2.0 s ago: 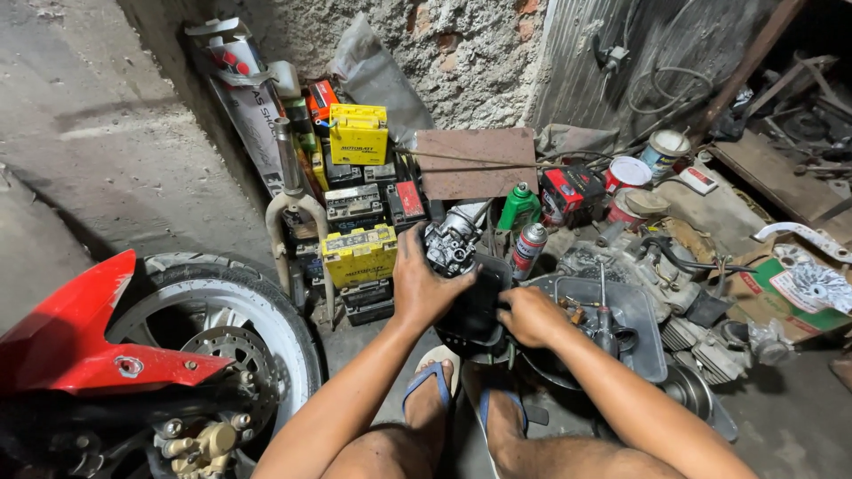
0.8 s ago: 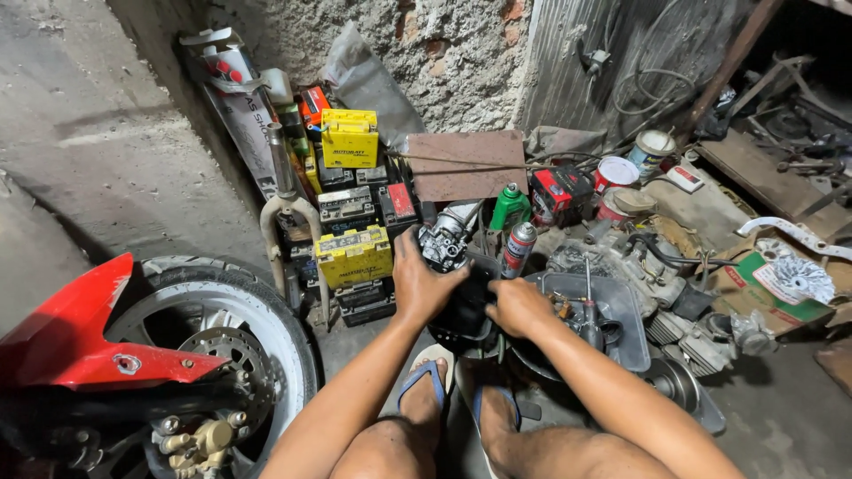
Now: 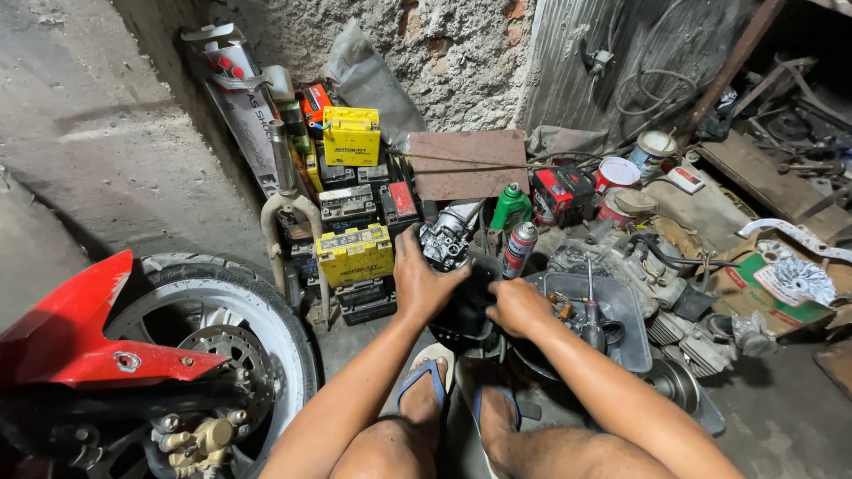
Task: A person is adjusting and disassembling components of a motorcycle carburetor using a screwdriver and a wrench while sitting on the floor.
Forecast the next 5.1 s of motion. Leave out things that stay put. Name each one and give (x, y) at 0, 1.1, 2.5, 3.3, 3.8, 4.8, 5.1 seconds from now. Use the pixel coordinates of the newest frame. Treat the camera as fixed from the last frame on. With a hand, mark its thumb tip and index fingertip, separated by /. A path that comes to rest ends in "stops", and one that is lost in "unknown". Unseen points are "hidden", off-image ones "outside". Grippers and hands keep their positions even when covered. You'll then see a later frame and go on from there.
silver metal carburetor: (446, 239) (413, 242) (438, 246) (443, 246) (445, 243) (444, 241) (452, 244)
thin grey brush-like tool: hidden (514, 260) (480, 248) (483, 247) stops
left hand: (468, 270)/(422, 228) (443, 243)/(400, 241) (465, 268)/(413, 227) (466, 275)/(420, 229) (467, 276)/(419, 229) (467, 273)/(419, 224) (472, 279)/(429, 225)
right hand: (492, 311)/(494, 296) (516, 270)/(522, 266) (503, 263)/(504, 268) stops

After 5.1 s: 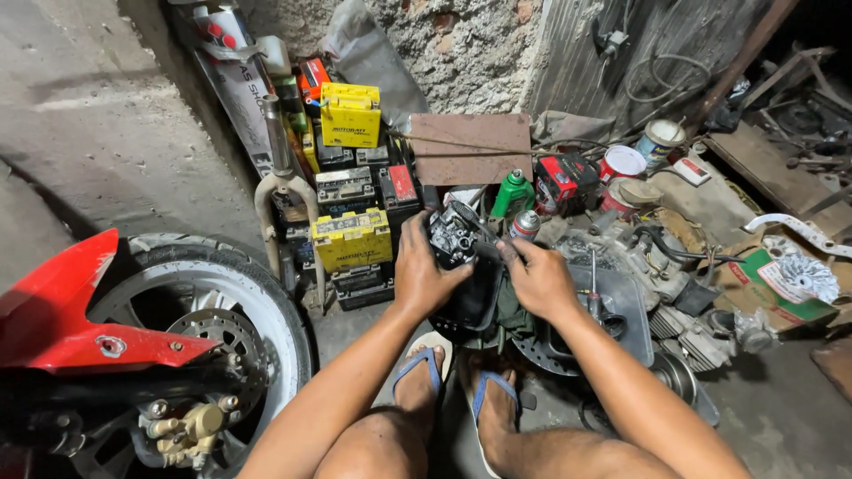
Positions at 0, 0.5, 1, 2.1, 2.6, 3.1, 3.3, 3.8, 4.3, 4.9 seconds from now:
silver metal carburetor: (453, 233) (448, 233) (450, 231) (452, 236) (450, 240) (447, 252) (459, 262) (460, 260) (448, 262) (449, 253)
thin grey brush-like tool: (486, 232) (485, 234) (489, 232) (492, 238) (486, 236) (479, 242) (478, 248) (474, 243) (467, 249) (492, 252)
left hand: (471, 270)/(429, 212) (470, 267)/(424, 213) (470, 264)/(426, 211) (472, 268)/(428, 213) (471, 275)/(425, 221) (471, 284)/(420, 231) (482, 293)/(431, 241) (482, 296)/(434, 239) (474, 296)/(420, 241) (476, 282)/(423, 236)
right hand: (504, 248)/(504, 264) (503, 250)/(506, 266) (504, 249)/(507, 262) (508, 252)/(509, 268) (504, 251)/(510, 268) (499, 258)/(495, 263) (502, 260)/(501, 264) (498, 257)/(496, 264) (493, 261)/(494, 266) (512, 263)/(511, 269)

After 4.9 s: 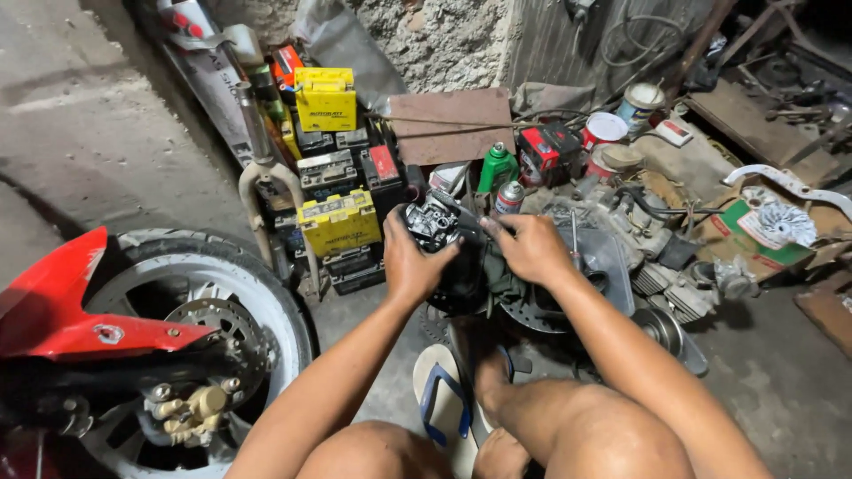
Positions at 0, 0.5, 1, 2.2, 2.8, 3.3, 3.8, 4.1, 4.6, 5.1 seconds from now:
silver metal carburetor: (431, 221) (439, 221) (437, 213) (452, 173) (447, 196) (447, 199) (448, 199) (455, 200) (443, 191) (438, 184)
thin grey brush-like tool: (473, 217) (475, 213) (475, 208) (495, 178) (486, 186) (482, 192) stops
left hand: (460, 247)/(405, 206) (466, 247)/(413, 206) (467, 239)/(414, 195) (482, 206)/(411, 160) (460, 235)/(422, 177) (457, 241)/(424, 180) (460, 238)/(426, 181) (466, 239)/(432, 180) (457, 228)/(418, 171) (464, 213)/(414, 170)
right hand: (493, 225)/(493, 232) (497, 225)/(495, 229) (499, 220)/(497, 226) (522, 197)/(523, 190) (519, 210)/(520, 207) (510, 216)/(512, 213) (513, 216)/(503, 200) stops

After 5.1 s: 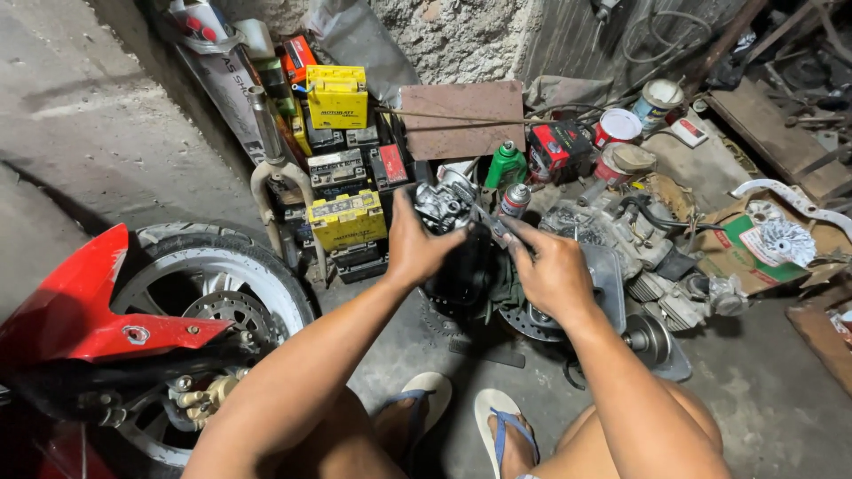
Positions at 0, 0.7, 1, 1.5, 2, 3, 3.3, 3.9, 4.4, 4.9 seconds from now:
silver metal carburetor: (443, 204) (438, 207) (444, 204) (452, 210) (456, 214) (460, 214) (466, 214) (463, 221) (458, 216) (456, 217)
left hand: (468, 234)/(419, 187) (466, 233)/(418, 189) (455, 239)/(418, 180) (449, 251)/(438, 182) (454, 237)/(455, 192) (452, 236)/(466, 197) (456, 233)/(469, 197) (454, 236)/(468, 203) (451, 246)/(453, 196) (459, 257)/(437, 189)
right hand: (514, 243)/(503, 227) (518, 239)/(506, 226) (517, 244)/(506, 229) (517, 241)/(508, 227) (520, 238)/(513, 223) (534, 247)/(527, 234) (531, 250)/(523, 236) (532, 252)/(523, 236) (534, 255)/(524, 241) (526, 255)/(518, 240)

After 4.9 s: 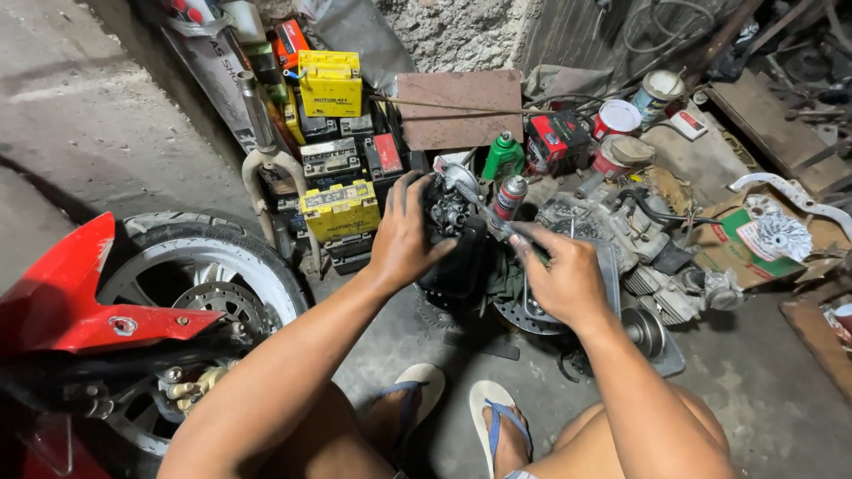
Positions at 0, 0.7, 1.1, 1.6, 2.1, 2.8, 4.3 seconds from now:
left hand: (453, 248)/(430, 178) (447, 243)/(417, 175) (450, 249)/(443, 184) (450, 250)/(446, 186) (453, 248)/(452, 191) (452, 247)/(455, 193) (450, 251)/(429, 177)

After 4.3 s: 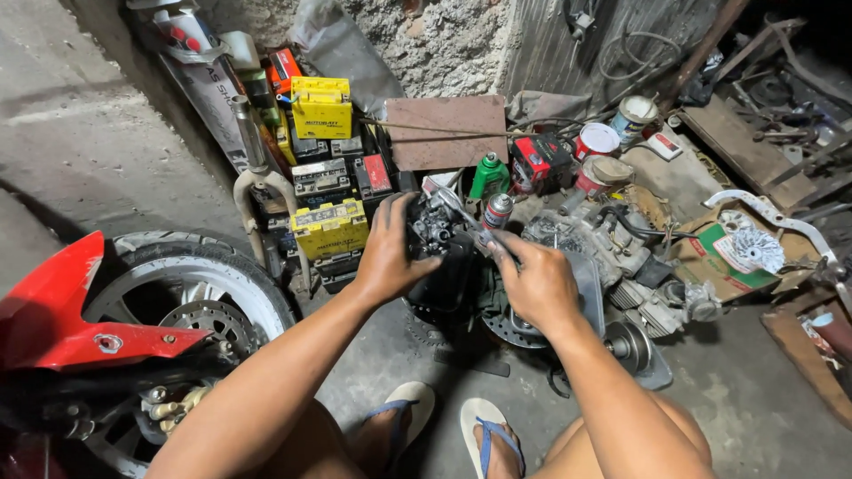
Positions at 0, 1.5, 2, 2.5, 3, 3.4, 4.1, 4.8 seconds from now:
silver metal carburetor: (433, 224) (421, 215) (424, 217) (413, 211) (413, 212) (403, 210) stops
left hand: (436, 264)/(415, 193) (435, 252)/(399, 185) (442, 253)/(404, 189) (446, 236)/(397, 195) (449, 241)/(398, 194) (435, 225)/(391, 197) (413, 200)/(384, 200) (422, 206)/(389, 201)
right hand: (502, 253)/(494, 238) (500, 259)/(491, 245) (495, 254)/(488, 239) (490, 245)/(485, 230) (488, 246)/(481, 235) (492, 247)/(485, 235) (486, 242)/(479, 232) (485, 238)/(480, 229)

